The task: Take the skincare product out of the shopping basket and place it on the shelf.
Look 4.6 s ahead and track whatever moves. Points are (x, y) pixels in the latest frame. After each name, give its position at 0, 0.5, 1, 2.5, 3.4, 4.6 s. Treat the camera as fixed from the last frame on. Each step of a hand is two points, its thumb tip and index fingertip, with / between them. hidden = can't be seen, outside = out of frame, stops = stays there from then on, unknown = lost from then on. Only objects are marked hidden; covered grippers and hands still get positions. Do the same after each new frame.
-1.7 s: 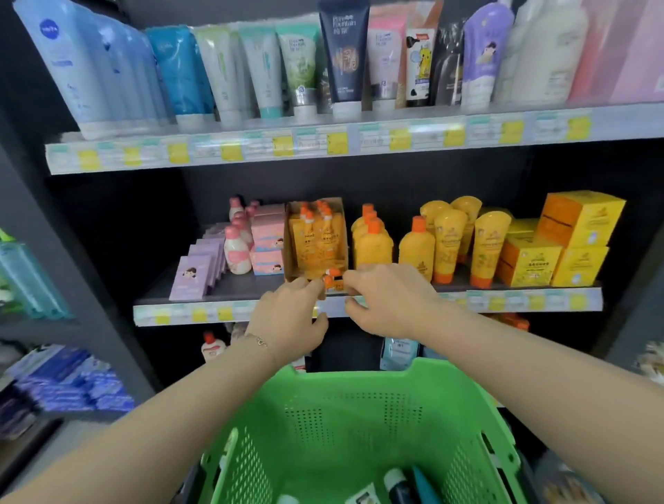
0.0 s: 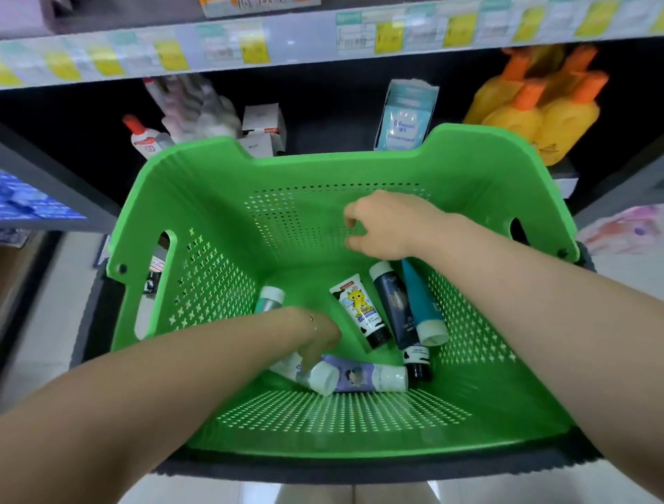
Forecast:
pink Pure Fountain tube: hidden hidden (308, 348) (343, 230) outside hidden
right hand: (344, 235)/(351, 225) (349, 236)/(354, 225) (348, 236)/(355, 227) (342, 245)/(344, 221) (300, 32)/outside unknown

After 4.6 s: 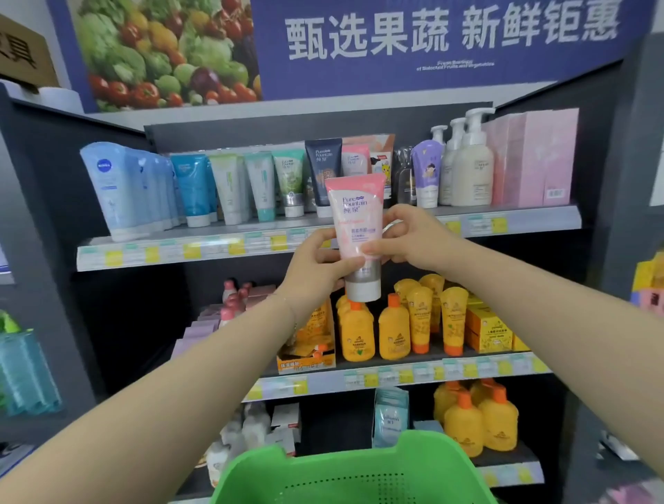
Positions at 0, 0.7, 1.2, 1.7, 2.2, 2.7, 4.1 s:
pink Pure Fountain tube: (358, 235) (427, 171) (396, 142) (373, 163) (364, 167) (363, 167) (373, 180)
left hand: (361, 257)/(351, 232) (421, 193)/(400, 172) (393, 162)/(374, 153) (365, 186)/(366, 176) (370, 183)/(369, 185) (382, 184)/(362, 185) (324, 306)/(321, 290)
right hand: (363, 247)/(370, 225) (420, 183)/(426, 176) (396, 154)/(401, 149) (385, 169)/(375, 169) (369, 173)/(364, 173) (369, 177)/(368, 178) (343, 301)/(338, 295)

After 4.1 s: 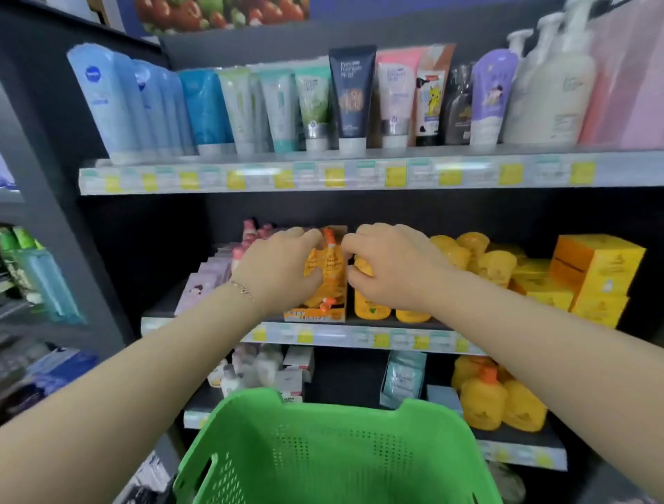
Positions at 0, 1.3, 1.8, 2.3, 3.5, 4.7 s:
white tube with yellow cartoon and black cap: hidden outside outside outside (333, 437) (360, 228)
left hand: (323, 262)/(323, 242) outside outside outside (326, 435)/(330, 416) (369, 240)/(358, 206)
right hand: (343, 258)/(339, 250) (355, 471)/(360, 462) (354, 469)/(362, 464) (352, 472)/(359, 464) (334, 452)/(342, 425) (365, 233)/(373, 202)

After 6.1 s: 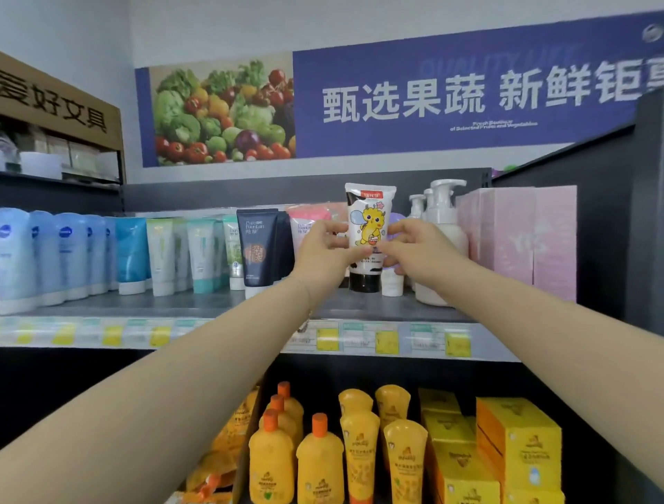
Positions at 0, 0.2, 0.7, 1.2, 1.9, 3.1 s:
white tube with yellow cartoon and black cap: (368, 236) (364, 232) (352, 246) (348, 249) stops
left hand: (371, 247)/(351, 229) (368, 239)/(353, 223) (351, 261)/(346, 243) (349, 263)/(350, 255) (336, 267)/(339, 254) (147, 418)/(156, 400)
right hand: (375, 242)/(378, 235) (371, 235)/(376, 223) (344, 244)/(345, 245) (341, 249)/(342, 247) (340, 258)/(344, 260) (124, 395)/(149, 380)

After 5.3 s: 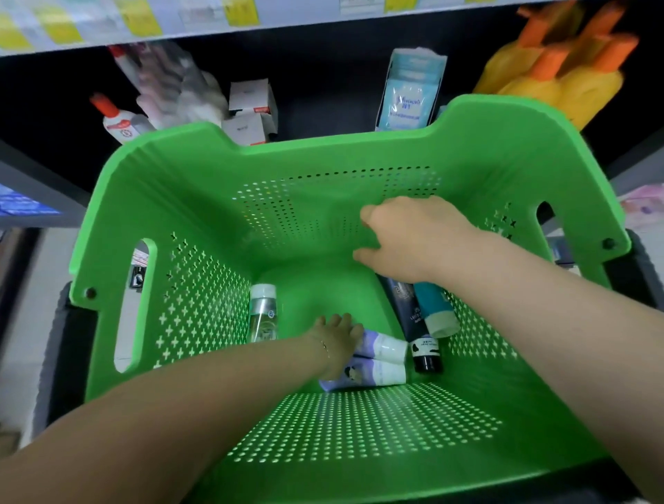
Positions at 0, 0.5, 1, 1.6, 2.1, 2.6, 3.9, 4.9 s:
purple cartoon tube with white cap: hidden hidden (349, 304) (307, 228) (288, 11) hidden hidden hidden
right hand: (351, 241)/(370, 225) (347, 243)/(363, 223) (357, 242)/(365, 230) (342, 237)/(346, 193) (271, 42)/outside unknown

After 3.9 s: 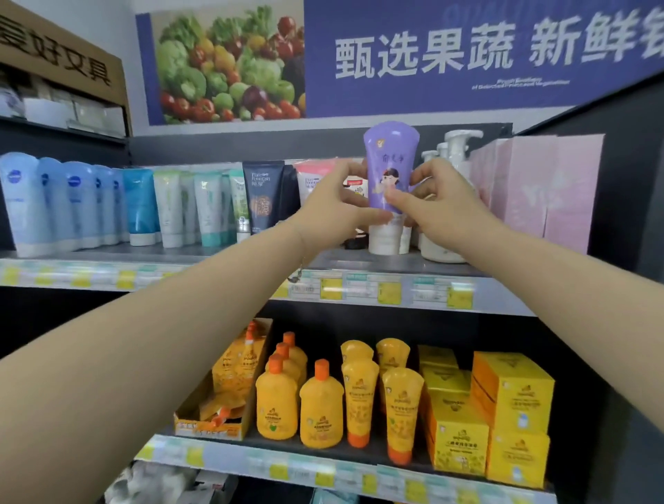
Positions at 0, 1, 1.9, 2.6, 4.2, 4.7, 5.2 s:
purple cartoon tube with white cap: (389, 187) (398, 206) (399, 201) (399, 201) hidden hidden hidden
left hand: (389, 215)/(376, 176) (398, 224)/(387, 203) (338, 230)/(342, 223) (197, 345)/(206, 320) outside unknown
right hand: (380, 183)/(405, 182) (393, 199)/(390, 212) (362, 227)/(368, 224) (192, 330)/(204, 318) outside outside outside

